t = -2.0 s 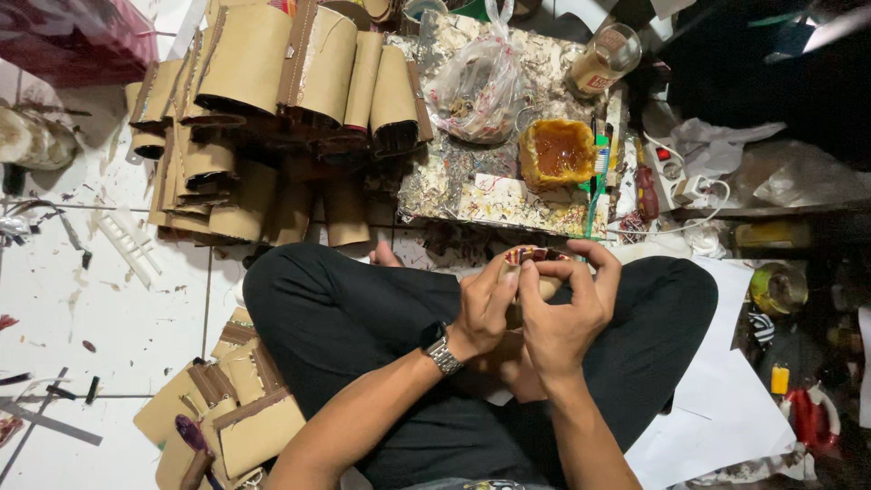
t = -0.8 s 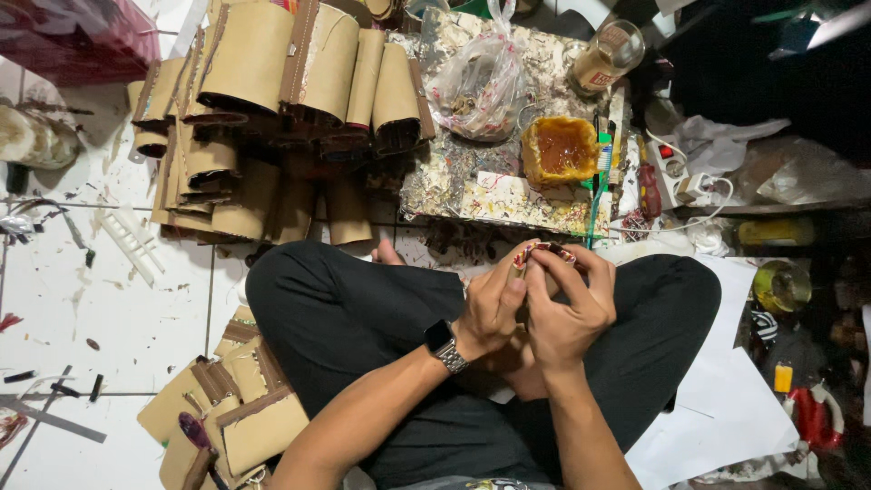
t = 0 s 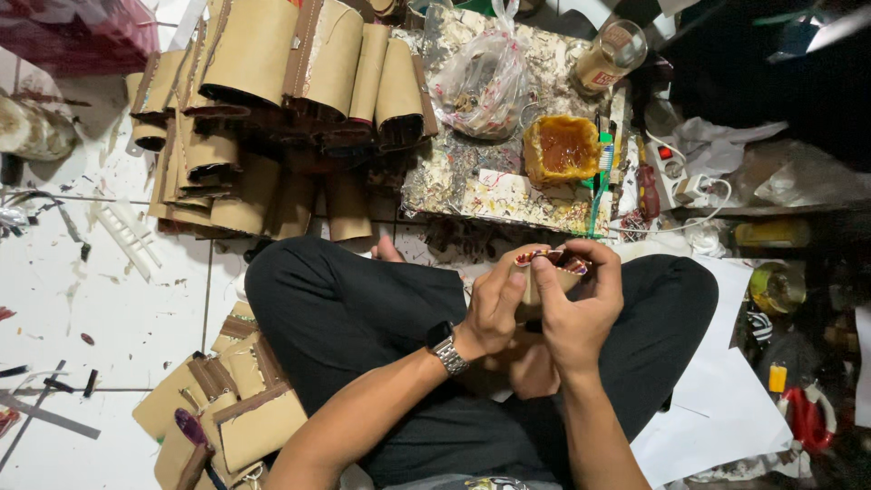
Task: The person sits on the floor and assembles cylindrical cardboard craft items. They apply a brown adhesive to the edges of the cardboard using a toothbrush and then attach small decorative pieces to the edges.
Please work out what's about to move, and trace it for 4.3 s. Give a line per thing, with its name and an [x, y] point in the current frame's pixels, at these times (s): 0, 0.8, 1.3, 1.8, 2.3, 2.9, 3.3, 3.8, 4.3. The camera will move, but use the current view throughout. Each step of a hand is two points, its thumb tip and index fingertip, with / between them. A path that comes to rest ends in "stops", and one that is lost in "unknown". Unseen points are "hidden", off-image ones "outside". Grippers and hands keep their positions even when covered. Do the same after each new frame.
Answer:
tan cardboard tube with striped fabric lining: [547, 278] [553, 285] [550, 279] [547, 273] [553, 277] [535, 268] [533, 266] [543, 273] [548, 280]
left hand: [513, 271]/[540, 244] [530, 286]/[551, 256] [519, 277]/[540, 250] [518, 271]/[542, 246] [527, 285]/[545, 253] [499, 263]/[524, 237] [510, 264]/[526, 235] [524, 272]/[536, 244] [523, 277]/[540, 252]
right hand: [541, 257]/[574, 244] [544, 266]/[558, 254] [538, 261]/[555, 245] [537, 254]/[555, 236] [539, 260]/[558, 239] [545, 260]/[565, 231] [535, 265]/[538, 241] [544, 264]/[538, 243] [686, 260]/[703, 206]

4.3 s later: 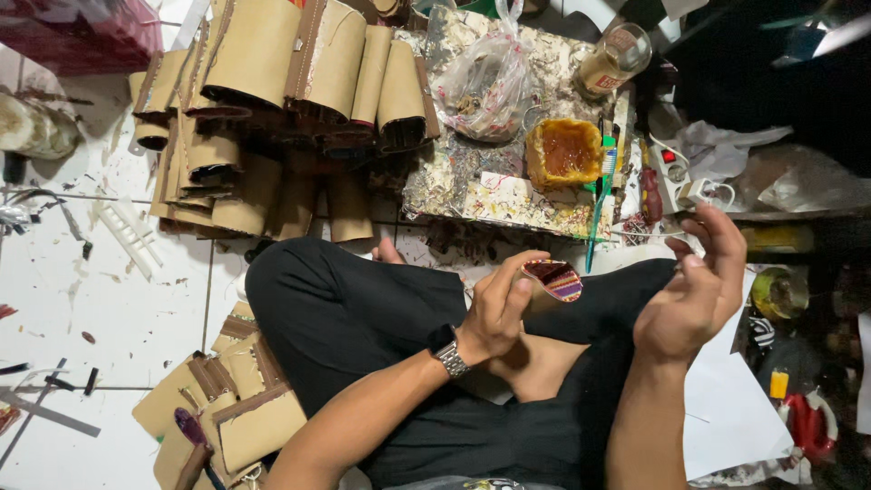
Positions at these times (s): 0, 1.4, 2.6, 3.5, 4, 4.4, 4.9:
tan cardboard tube with striped fabric lining: [548, 284] [526, 268] [539, 275] [529, 323] [550, 292] [511, 256] [534, 245]
left hand: [523, 282]/[541, 256] [498, 273]/[520, 243] [499, 270]/[526, 235] [507, 347]/[523, 295] [514, 309]/[543, 255] [473, 249]/[502, 219] [515, 260]/[511, 212]
right hand: [687, 267]/[705, 212] [527, 265]/[546, 225] [529, 257]/[561, 213] [516, 314]/[564, 264] [539, 275]/[580, 222] [532, 286]/[562, 232] [536, 274]/[580, 230]

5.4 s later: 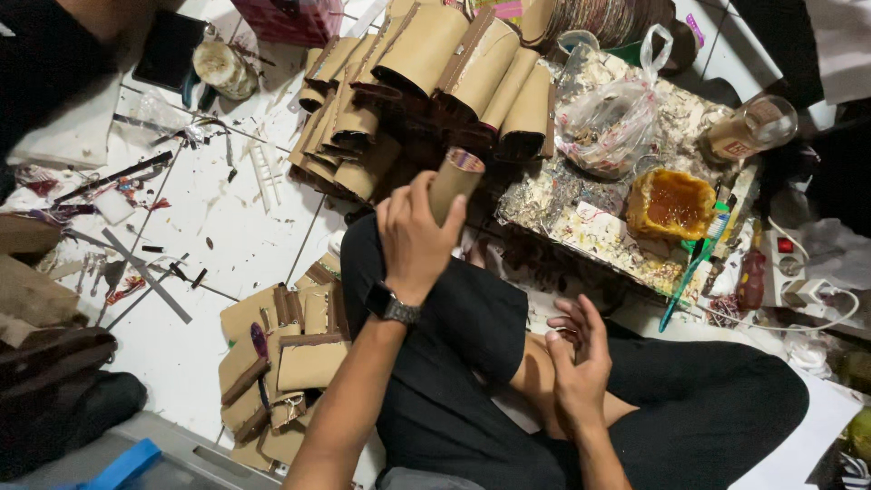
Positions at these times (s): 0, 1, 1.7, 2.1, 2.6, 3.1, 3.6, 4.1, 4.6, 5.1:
tan cardboard tube with striped fabric lining: [455, 185] [419, 165] [424, 197] stops
tan cardboard tube with dark lining: [313, 363] [313, 363] [313, 363] [317, 359] [323, 336] [552, 344] [580, 341] [568, 338] [567, 346] [575, 350]
left hand: [461, 199]/[435, 179] [418, 190]/[406, 186] [400, 269]/[380, 236] [331, 385]/[308, 332] [314, 353]/[310, 330] [571, 384]/[554, 333] [626, 387]/[596, 330] [614, 375]/[590, 314] [615, 371]/[597, 339] [630, 403]/[612, 328]
right hand: [554, 332]/[581, 296] [529, 335]/[545, 299] [512, 335]/[518, 311] [529, 335]/[527, 316] [551, 335]/[555, 312] [581, 375]/[587, 333] [608, 371]/[625, 324] [597, 362]/[608, 319] [586, 367]/[602, 323] [593, 382]/[613, 330]

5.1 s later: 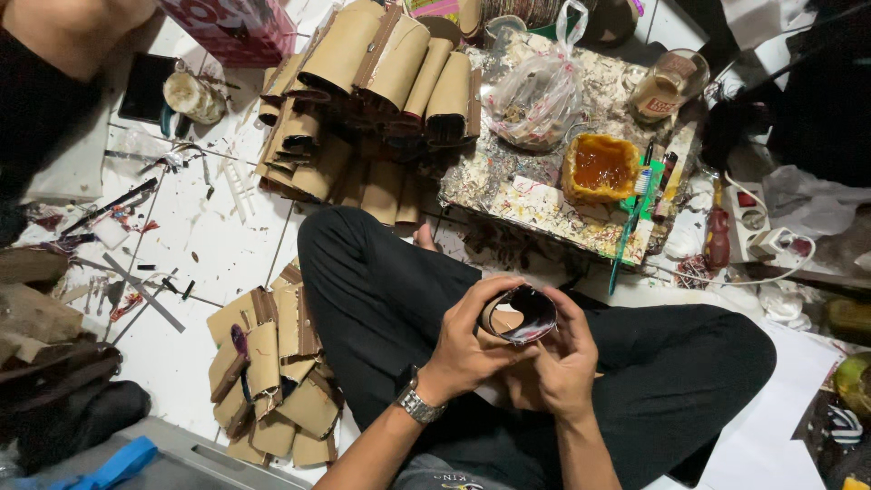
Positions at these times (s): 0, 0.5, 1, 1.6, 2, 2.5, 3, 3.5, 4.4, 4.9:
tan cardboard tube with dark lining: [517, 317] [515, 297] [493, 284] [520, 207] [502, 208] [507, 210] [547, 239] [541, 227] [539, 204] [563, 182]
teal toothbrush: [627, 231] [627, 231] [627, 231] [643, 215] [649, 216] [707, 221] [686, 200] [677, 192] [636, 214] [630, 213]
square yellow glue container: [600, 167] [600, 167] [600, 167] [600, 167] [600, 167] [660, 191] [641, 172] [650, 146] [602, 161] [608, 162]
left hand: [537, 350]/[518, 283] [520, 311]/[515, 270] [488, 275]/[496, 250] [514, 189]/[509, 205] [498, 188]/[491, 212] [508, 191]/[497, 212] [550, 233]/[549, 231] [536, 222]/[541, 218] [555, 214]/[541, 211] [598, 204]/[575, 117]
right hand: [526, 342]/[549, 293] [525, 329]/[547, 293] [542, 316]/[555, 290] [635, 240]/[642, 242] [639, 246]/[648, 246] [687, 249]/[696, 254] [652, 201]/[682, 190] [640, 206]/[637, 188] [613, 236]/[596, 226] [621, 230]/[596, 222]

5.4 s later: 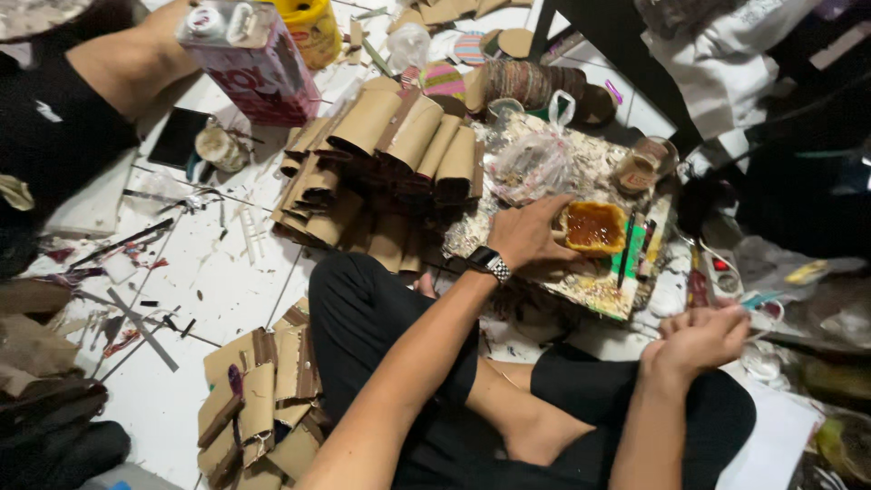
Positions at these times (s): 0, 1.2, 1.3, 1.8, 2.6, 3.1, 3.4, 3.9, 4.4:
tan cardboard tube with dark lining: [550, 234] [504, 285] [515, 294] [515, 289] [510, 233] [499, 224] [499, 224] [498, 219] [489, 213]
teal toothbrush: [770, 294] [578, 302] [559, 296] [550, 282] [622, 284] [591, 176] [551, 134] [539, 251] [517, 256]
left hand: [581, 259]/[574, 194] [497, 266]/[517, 255] [492, 271]/[512, 260] [497, 302]/[510, 256] [517, 219]/[506, 192] [499, 221]/[498, 204] [500, 227]/[496, 205] [501, 232]/[492, 204] [493, 227]/[487, 194]
right hand: [737, 307]/[717, 308] [545, 329]/[564, 309] [525, 324]/[547, 300] [526, 313]/[544, 294] [609, 319]/[606, 314] [567, 205]/[570, 223] [562, 169]/[571, 166] [546, 285]/[557, 284] [550, 281]/[567, 271]

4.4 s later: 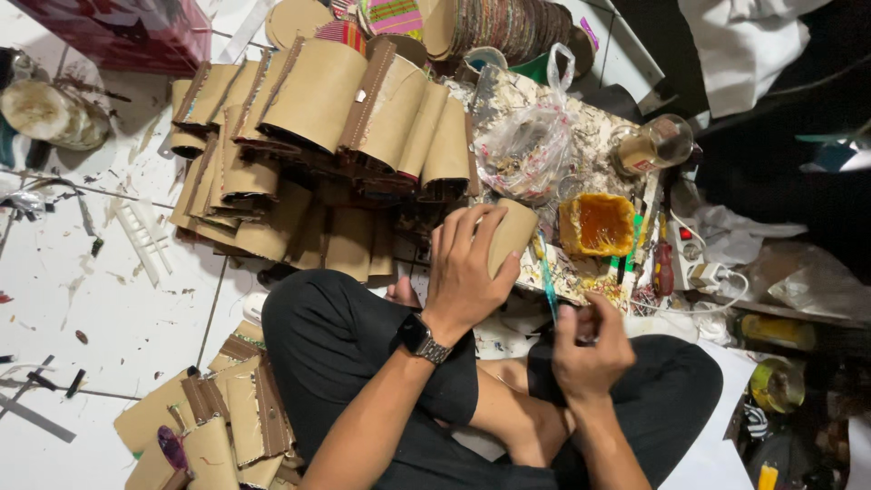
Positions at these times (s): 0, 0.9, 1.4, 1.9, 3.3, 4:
right hand: [570, 307]/[588, 294] [566, 177]/[557, 159] [545, 187]/[535, 129] [556, 143]/[553, 148] [554, 154]/[544, 131] [527, 174]/[545, 148]

